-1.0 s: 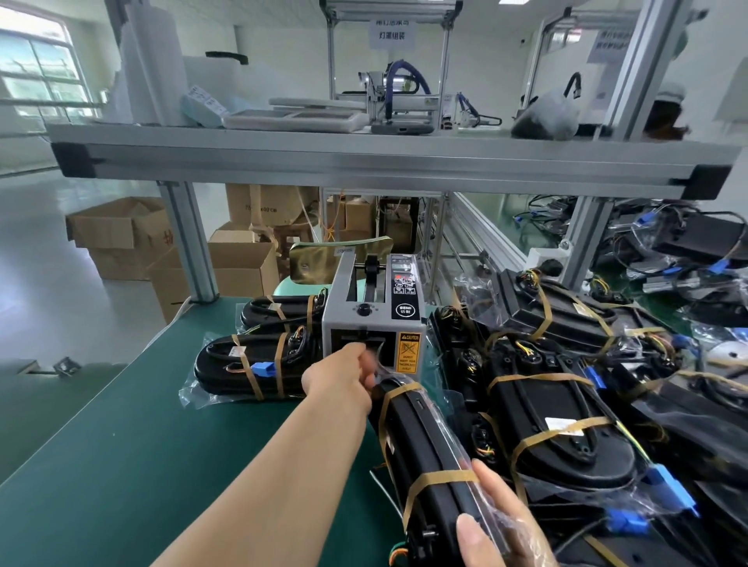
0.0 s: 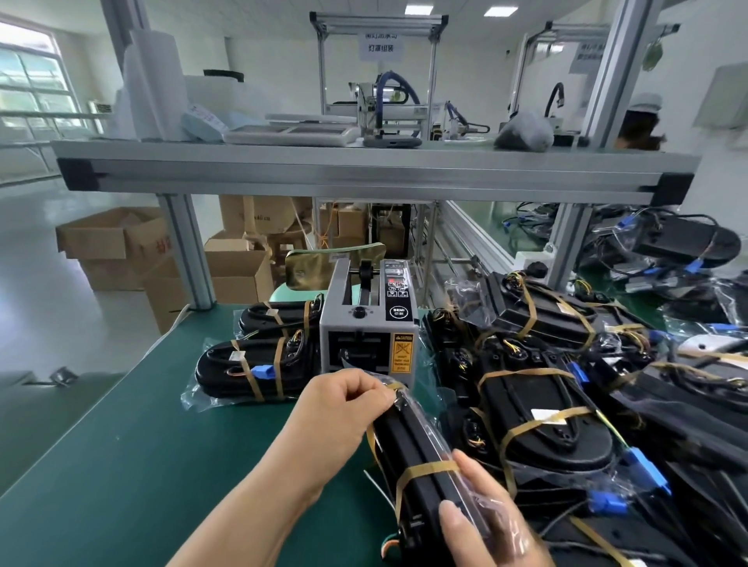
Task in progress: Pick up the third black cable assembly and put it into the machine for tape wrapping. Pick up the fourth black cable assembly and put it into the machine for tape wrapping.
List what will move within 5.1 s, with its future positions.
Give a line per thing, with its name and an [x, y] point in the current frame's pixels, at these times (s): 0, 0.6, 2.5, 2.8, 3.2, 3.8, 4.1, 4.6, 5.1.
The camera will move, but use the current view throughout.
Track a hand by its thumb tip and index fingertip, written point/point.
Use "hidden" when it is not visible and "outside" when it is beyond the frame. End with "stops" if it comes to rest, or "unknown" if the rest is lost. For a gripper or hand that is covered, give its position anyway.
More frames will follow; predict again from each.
black cable assembly with rubber bands and plastic film: [422, 462] [420, 472] hidden [236, 427] [239, 427] [225, 421] stops
black cable assembly with rubber bands and plastic film: [542, 311] [542, 311] [542, 311] [542, 311] [542, 311] [542, 311] [542, 311] [539, 309] [479, 338]

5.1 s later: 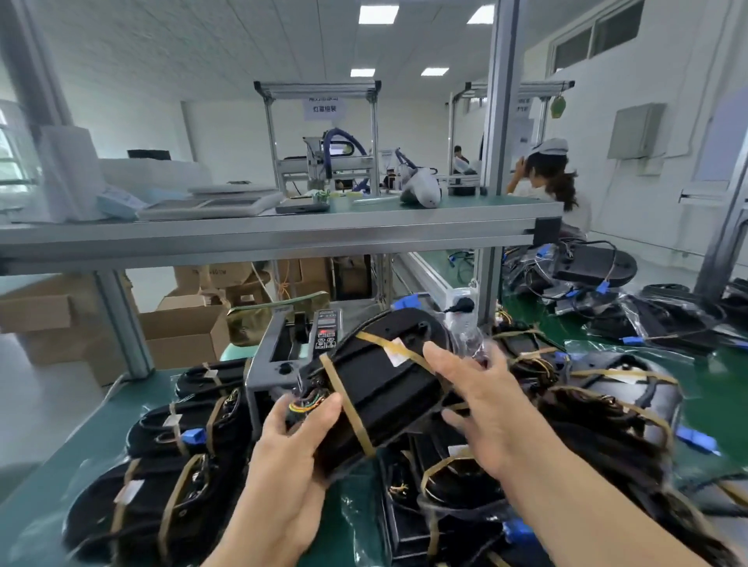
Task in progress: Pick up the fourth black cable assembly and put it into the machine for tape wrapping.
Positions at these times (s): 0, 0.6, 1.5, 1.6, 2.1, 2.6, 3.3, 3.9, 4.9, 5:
black cable assembly with rubber bands and plastic film: [380, 386] outside outside outside outside outside [349, 541] [334, 563] outside outside
left hand: [343, 405]/[315, 386] outside [336, 485]/[322, 500] [334, 497]/[328, 496] [353, 491]/[340, 496] [283, 377]/[286, 380] [295, 411]/[290, 411] [257, 485]/[257, 503] [308, 501]/[294, 521] [307, 503]/[293, 525]
right hand: [418, 356]/[469, 324] outside/[319, 502] outside/[294, 513] outside/[292, 518] outside/[299, 513] outside/[330, 487] [319, 535]/[352, 457] outside/[321, 481] outside/[290, 507] outside/[291, 506]

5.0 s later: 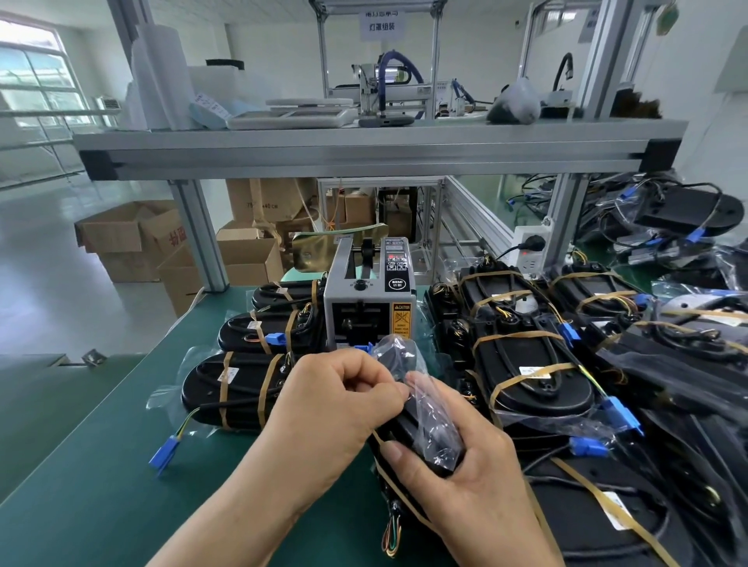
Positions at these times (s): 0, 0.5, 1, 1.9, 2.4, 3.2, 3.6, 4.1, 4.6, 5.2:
left hand: [411, 383]/[400, 398] [404, 379]/[397, 396] [414, 390]/[402, 399] [412, 391]/[402, 399] [403, 398]/[394, 400] [404, 402]/[396, 411] [392, 411]/[374, 372] [374, 378]/[375, 384] [400, 449]/[400, 393] [427, 466]/[422, 373]
right hand: [382, 459]/[396, 384] [381, 460]/[396, 385] [376, 461]/[394, 384] [377, 458]/[395, 380] [369, 460]/[393, 382] [370, 467]/[388, 391] [365, 466]/[387, 386] [370, 464]/[394, 381] [433, 478]/[423, 385] [458, 388]/[424, 397]

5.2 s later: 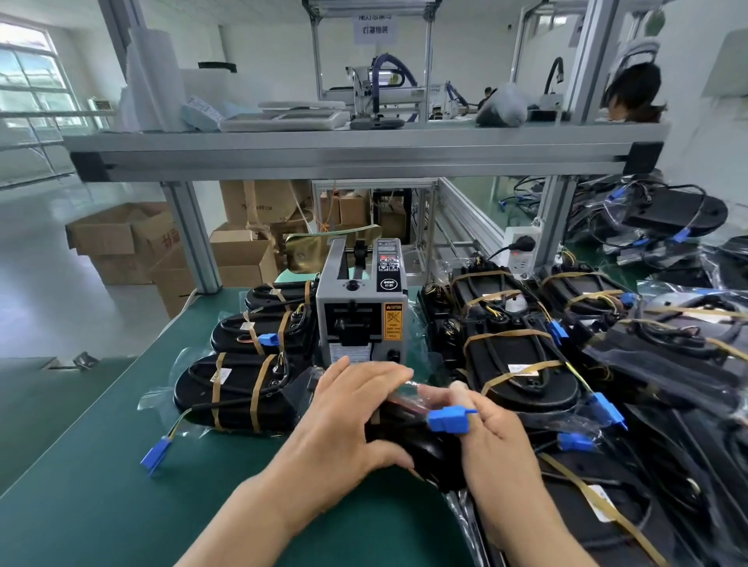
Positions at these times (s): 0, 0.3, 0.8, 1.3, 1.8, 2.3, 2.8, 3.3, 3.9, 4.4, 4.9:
black cable assembly with rubber bands and plastic film: [409, 433] [410, 427] [416, 421] [407, 413] [408, 410] [412, 426] stops
left hand: [417, 462]/[412, 371] [416, 442]/[415, 431] [366, 430]/[424, 412] [349, 324]/[349, 327] [346, 313]/[343, 317] [417, 398]/[410, 414] [412, 397]/[407, 408] [418, 401]/[405, 403] [426, 414]/[387, 397] [406, 400]/[395, 395] [338, 339]/[343, 352]
right hand: [448, 385]/[414, 395] [474, 379]/[430, 393] [470, 387]/[432, 391] [474, 386]/[436, 383] [475, 390]/[437, 390] [466, 401]/[427, 398] [462, 403]/[426, 400] [464, 405]/[426, 401] [463, 404]/[426, 400] [404, 388]/[408, 354] [365, 356]/[379, 348]

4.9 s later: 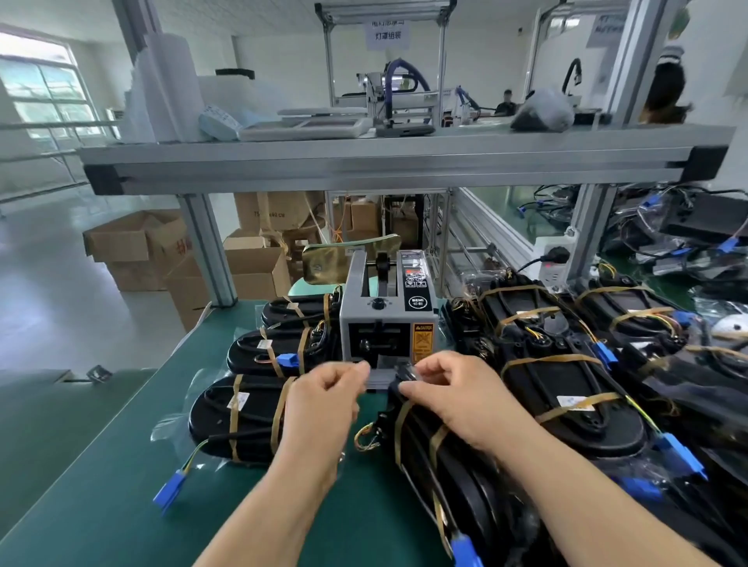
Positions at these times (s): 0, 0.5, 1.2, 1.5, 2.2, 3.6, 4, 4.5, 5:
black cable assembly with rubber bands and plastic film: [450, 474] [462, 470] [458, 472] [458, 474] [460, 474] [470, 476] [473, 420] [465, 417] [467, 424]
left hand: [367, 366]/[373, 382] [377, 338]/[379, 347] [422, 363]/[417, 375] [427, 370]/[421, 379] [424, 373]/[416, 375] [367, 369]/[384, 369] [373, 347]/[380, 359] [373, 348]/[374, 348] [429, 357]/[425, 373]
right hand: [396, 385]/[411, 375] [423, 380]/[438, 375] [452, 382]/[431, 388] [457, 383]/[430, 382] [455, 395]/[438, 386] [396, 401]/[427, 410] [457, 370]/[462, 355] [456, 369]/[468, 358] [538, 369]/[480, 355]

